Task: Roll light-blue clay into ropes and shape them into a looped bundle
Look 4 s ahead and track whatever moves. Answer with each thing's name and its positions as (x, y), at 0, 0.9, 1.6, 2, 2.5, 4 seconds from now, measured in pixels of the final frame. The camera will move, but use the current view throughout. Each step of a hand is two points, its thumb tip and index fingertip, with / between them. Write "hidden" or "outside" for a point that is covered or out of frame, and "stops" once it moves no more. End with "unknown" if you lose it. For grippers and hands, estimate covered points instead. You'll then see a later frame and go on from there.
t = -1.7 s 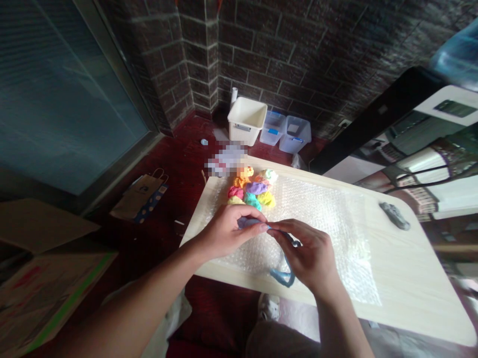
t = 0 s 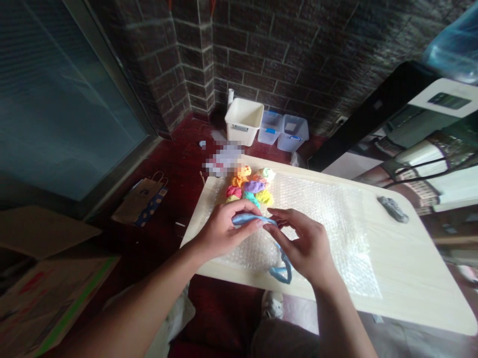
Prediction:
light-blue clay rope: (265, 220) (274, 213) (279, 217) (281, 227) (288, 234) (270, 227)
left hand: (263, 222)/(262, 218) (253, 197)/(252, 194) (258, 217)/(253, 207) (272, 231)/(269, 224) (288, 236)/(278, 242) (271, 231)/(270, 226)
right hand: (267, 226)/(266, 214) (272, 226)/(267, 229) (279, 226)/(279, 221) (279, 233)/(273, 221) (290, 239)/(281, 233) (273, 233)/(267, 223)

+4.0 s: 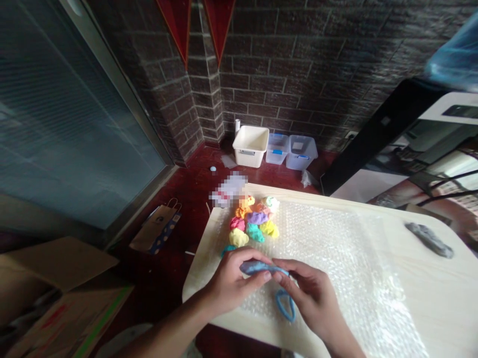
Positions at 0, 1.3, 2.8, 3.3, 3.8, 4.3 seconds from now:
left hand: (273, 273)/(272, 266) (273, 283)/(270, 271) (277, 289)/(271, 263) (273, 285)/(269, 271) (271, 280)/(270, 267) (272, 278)/(270, 269)
right hand: (275, 275)/(269, 262) (274, 277)/(267, 269) stops

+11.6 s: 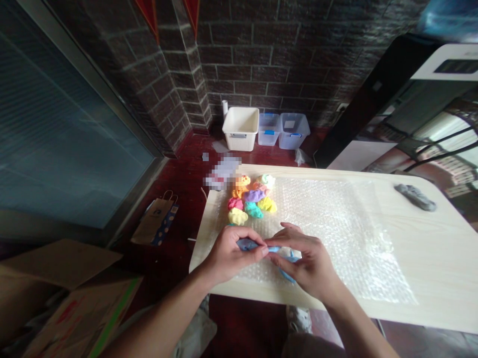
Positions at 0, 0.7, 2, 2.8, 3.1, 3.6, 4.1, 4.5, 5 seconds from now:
light-blue clay rope: (272, 249) (272, 244) (277, 241) (264, 234) (260, 233) (256, 228) (259, 232) (256, 230) (249, 229)
left hand: (270, 249)/(265, 250) (269, 242)/(266, 239) (276, 242)/(272, 235) (270, 236)/(264, 228) (263, 233)/(259, 229) (260, 233)/(257, 226) (261, 233)/(258, 228) (260, 230)/(256, 227) (262, 231)/(260, 230)
right hand: (267, 255)/(262, 246) (271, 250)/(263, 242) (275, 245)/(267, 242) (270, 240)/(265, 237) (263, 239)/(257, 229) (261, 237)/(257, 226) (261, 242)/(256, 232) (260, 238)/(257, 229) (262, 239)/(256, 236)

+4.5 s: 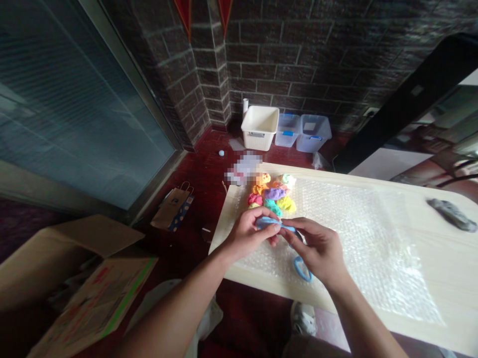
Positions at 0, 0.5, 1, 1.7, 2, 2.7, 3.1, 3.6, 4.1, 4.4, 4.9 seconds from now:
light-blue clay rope: (279, 226) (272, 224) (277, 226) (266, 221) (282, 228) (278, 225) stops
left hand: (285, 225)/(278, 223) (286, 227)/(281, 226) (284, 221)/(278, 221) (282, 221)/(276, 223) (281, 221)/(276, 228) (285, 230)/(280, 224) (286, 229)/(280, 228) (286, 232)/(281, 228) (288, 237)/(283, 226) (290, 234)/(286, 221) (288, 228)/(284, 220)

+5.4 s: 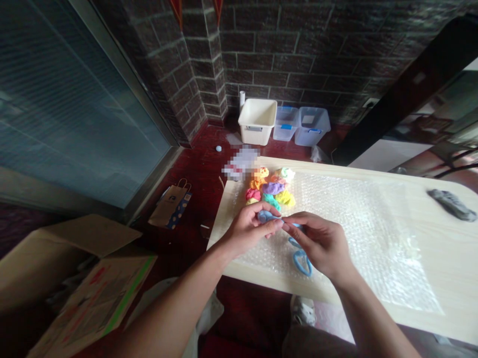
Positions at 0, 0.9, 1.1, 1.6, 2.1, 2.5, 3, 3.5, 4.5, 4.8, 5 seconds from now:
light-blue clay rope: (276, 219) (282, 219) (279, 220) (284, 223) (283, 221) (277, 219) (282, 222) (274, 219) (282, 221) (288, 226) (289, 225)
right hand: (284, 227)/(279, 219) (287, 229)/(284, 221) (286, 230)/(281, 224) (285, 229)/(279, 223) (285, 230)/(282, 219) (286, 228)/(283, 226) stops

